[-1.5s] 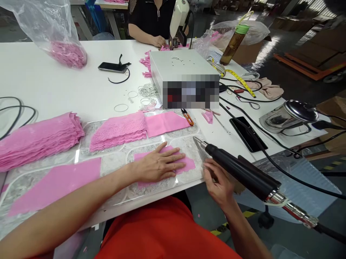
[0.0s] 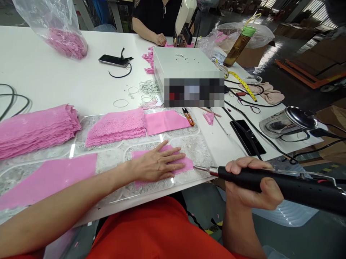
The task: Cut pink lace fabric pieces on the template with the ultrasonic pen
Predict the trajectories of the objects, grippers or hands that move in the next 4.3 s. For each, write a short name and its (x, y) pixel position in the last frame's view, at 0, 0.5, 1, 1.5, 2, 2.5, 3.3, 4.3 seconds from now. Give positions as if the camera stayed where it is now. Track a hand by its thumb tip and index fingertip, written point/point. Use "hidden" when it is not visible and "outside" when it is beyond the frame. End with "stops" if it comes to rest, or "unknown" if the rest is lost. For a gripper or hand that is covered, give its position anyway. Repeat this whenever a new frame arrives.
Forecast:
black ultrasonic pen: (280, 186) (275, 184) (232, 184) (194, 195) (187, 194) (183, 196) (139, 197) (95, 202)
left hand: (175, 176)/(184, 167) (173, 174)/(184, 167) (133, 186)/(147, 178) (131, 200)/(143, 181) (131, 203)/(143, 185) (131, 203)/(142, 185) (65, 208)/(84, 188) (63, 214)/(80, 193)
right hand: (261, 176)/(249, 169) (258, 174)/(248, 170) (238, 180)/(220, 172) (182, 201)/(172, 186) (171, 200)/(162, 186) (164, 204)/(158, 193) (126, 204)/(120, 187) (77, 207)/(76, 193)

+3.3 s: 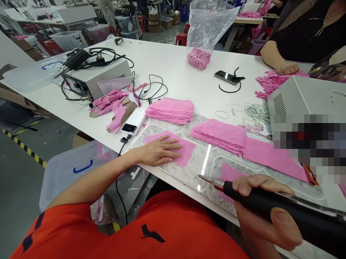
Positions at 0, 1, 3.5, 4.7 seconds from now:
black ultrasonic pen: (289, 216) (243, 184) (247, 182) (170, 154)
left hand: (171, 162)/(181, 157) (167, 164)/(177, 158) (145, 148)/(157, 153) (147, 151)/(156, 155)
right hand: (275, 210)/(264, 190) (231, 179)/(225, 167) (247, 182)/(242, 167) (160, 151)/(160, 145)

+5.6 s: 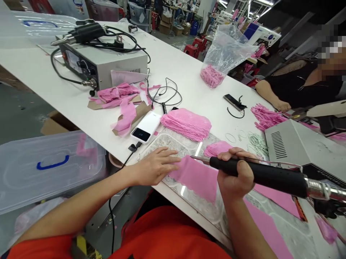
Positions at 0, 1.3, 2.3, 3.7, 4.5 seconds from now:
black ultrasonic pen: (259, 174) (247, 171) (239, 174) (283, 180) (270, 179)
left hand: (169, 170)/(179, 169) (159, 180)/(170, 176) (157, 182)/(168, 178) (166, 176)/(179, 172) (179, 177)/(187, 168)
right hand: (238, 162)/(237, 157) (228, 161)/(228, 156) (219, 164)/(218, 160) (256, 165)/(255, 163) (248, 165)/(249, 162)

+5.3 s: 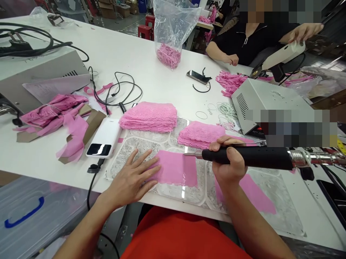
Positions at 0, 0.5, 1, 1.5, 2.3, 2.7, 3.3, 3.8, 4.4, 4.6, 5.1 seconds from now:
black ultrasonic pen: (249, 157) (257, 157) (276, 165) (273, 162) (284, 169) (281, 169) (288, 172) (285, 173) (328, 185) (322, 182) (317, 181)
left hand: (154, 178)/(161, 168) (154, 177)/(162, 167) (196, 178)/(198, 168) (197, 179)/(198, 169) (193, 196)/(199, 184) (193, 198)/(199, 187) (194, 202)/(200, 190) (195, 202)/(200, 190) (223, 193)/(226, 184) (221, 191)/(224, 179) (220, 191)/(224, 180)
right hand: (228, 149)/(227, 146) (233, 147)/(233, 144) (252, 153)/(251, 149) (247, 151)/(247, 148) (257, 160)/(255, 155) (254, 162)/(251, 157) (259, 168)/(255, 162) (253, 168)/(250, 164) (296, 175)/(293, 167) (289, 172)/(286, 164) (287, 171)/(284, 163)

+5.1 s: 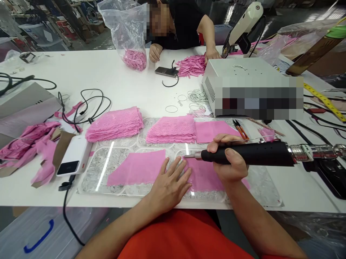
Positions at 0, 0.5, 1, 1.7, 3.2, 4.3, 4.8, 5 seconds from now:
black ultrasonic pen: (250, 154) (248, 153) (258, 161) (252, 160) (302, 168) (300, 166) (313, 167) (337, 172)
left hand: (188, 182)/(191, 171) (189, 182)/(191, 171) (186, 203)/(191, 190) (185, 203)/(191, 191) (187, 178)/(190, 167) (185, 177)/(189, 166) stops
right hand: (226, 150)/(224, 143) (221, 150)/(221, 146) (236, 159)/(229, 153) (231, 160)/(225, 154) (270, 159)/(265, 152) (271, 159)/(267, 152) (283, 158)/(279, 152) (299, 161)/(296, 155)

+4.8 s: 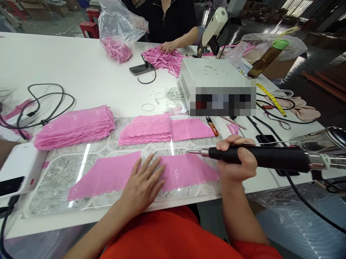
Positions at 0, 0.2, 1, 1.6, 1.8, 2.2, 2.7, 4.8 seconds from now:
black ultrasonic pen: (259, 157) (275, 160) (288, 162) (285, 167) (284, 166) (311, 180) (304, 176) hidden
pink lace fabric piece: (187, 171) (187, 171) (187, 171) (187, 171) (187, 171) (187, 171) (187, 171) (144, 162)
left hand: (160, 178)/(166, 166) (160, 178)/(165, 166) (159, 177)/(166, 165) (159, 177)/(166, 165) (158, 176)/(166, 165) (158, 176)/(166, 165) (158, 176)/(166, 164) (109, 154)/(108, 160)
right hand: (239, 151)/(236, 146) (251, 153)/(249, 148) (258, 155)/(255, 149) (255, 159)/(253, 155) (257, 158)/(255, 154) (276, 171)/(274, 164) (268, 166)/(267, 162) (176, 188)/(175, 179)

